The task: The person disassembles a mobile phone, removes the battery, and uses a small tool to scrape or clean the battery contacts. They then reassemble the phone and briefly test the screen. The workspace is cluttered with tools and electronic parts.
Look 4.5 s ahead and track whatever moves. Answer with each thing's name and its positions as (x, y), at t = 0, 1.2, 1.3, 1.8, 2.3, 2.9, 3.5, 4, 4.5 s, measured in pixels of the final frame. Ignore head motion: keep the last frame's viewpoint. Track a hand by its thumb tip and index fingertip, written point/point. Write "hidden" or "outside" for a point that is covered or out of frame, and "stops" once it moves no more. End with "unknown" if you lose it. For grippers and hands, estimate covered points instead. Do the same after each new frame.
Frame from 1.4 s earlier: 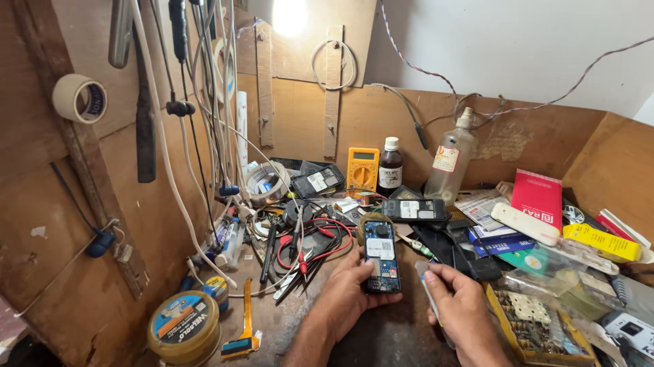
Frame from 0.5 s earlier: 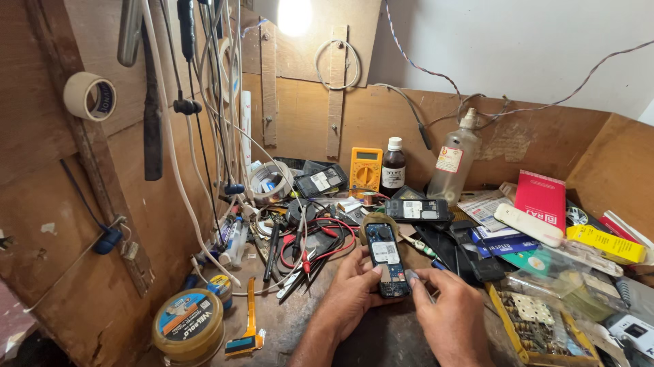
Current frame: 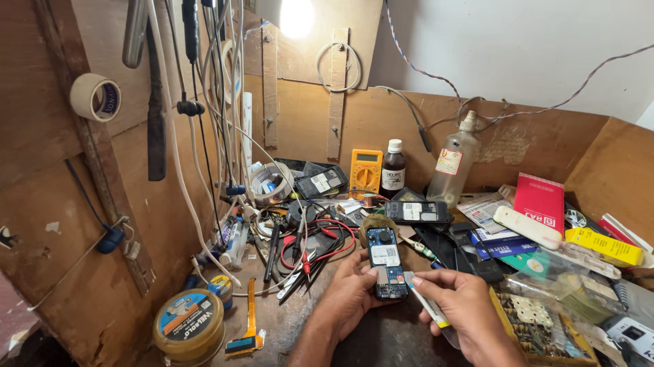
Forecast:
phone circuit board with screen: (386, 262) (369, 260) (369, 261) (366, 263) (367, 264) (370, 268) (380, 268) (385, 271) (385, 273)
phone front housing with keypad: (388, 265) (391, 268) (391, 269) (396, 268) (404, 269) (487, 250) (477, 252) (450, 271) (450, 271)
slim metal pry knife: (429, 304) (406, 300) (410, 301) (432, 289) (449, 281) (534, 254) (522, 251) (493, 233) (492, 249)
left hand: (378, 273)/(381, 251) (369, 253)/(386, 245) (364, 249)/(386, 251) (349, 240)/(381, 240) (352, 240)/(380, 241) (359, 245)/(378, 246) (368, 249)/(384, 252) (380, 256)/(387, 257) (379, 260)/(387, 258)
right hand: (415, 278)/(413, 280) (387, 271)/(391, 275) (392, 269)/(395, 271) (403, 271)/(412, 279) (417, 274)/(426, 276) (498, 256)/(516, 257) (492, 255)/(511, 256) (481, 242)/(506, 228) (427, 286)/(469, 259)

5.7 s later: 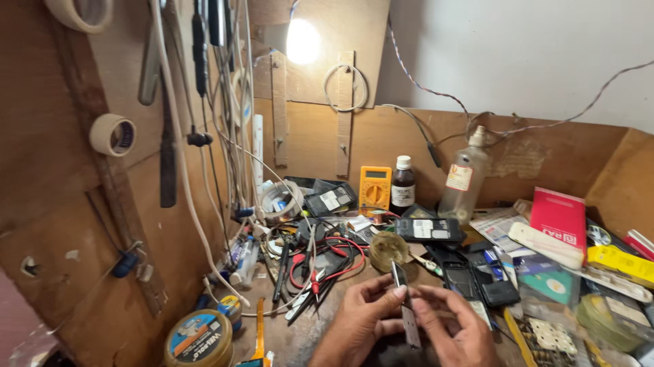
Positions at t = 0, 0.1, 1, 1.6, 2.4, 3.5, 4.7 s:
phone circuit board with screen: (405, 304) (403, 309) (371, 315) (371, 315) (371, 315) (371, 315) hidden
small round flux tin: (388, 251) (388, 251) (388, 251) (382, 221) hidden (359, 228) (359, 228)
left hand: (396, 291)/(404, 284) (395, 291)/(404, 289) (381, 283)/(367, 258) (394, 234)/(378, 213) (379, 231)/(379, 223) (387, 232)/(387, 233) (424, 304)/(416, 306)
right hand: (421, 307)/(419, 290) (429, 302)/(429, 294) (425, 308)/(429, 311) (418, 303)/(423, 309) (420, 303)/(423, 309) (421, 300)/(424, 309) (434, 312)/(427, 316)

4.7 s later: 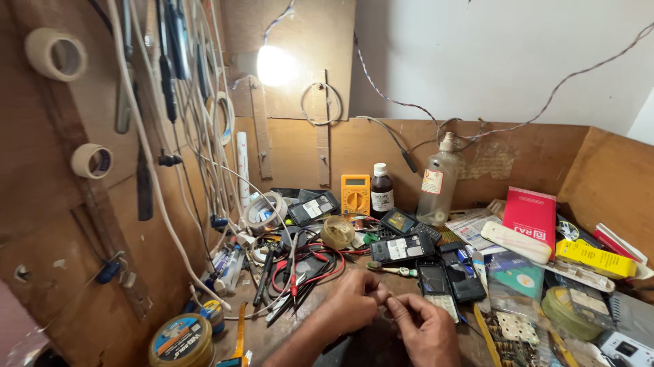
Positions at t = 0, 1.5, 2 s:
thin wooden stick: (382, 297) (404, 296) (392, 293)
left hand: (383, 293)/(377, 296) (357, 318)/(338, 278) (367, 319)/(354, 266)
right hand: (392, 300)/(388, 305) (411, 299)/(402, 284) (388, 302)/(385, 288)

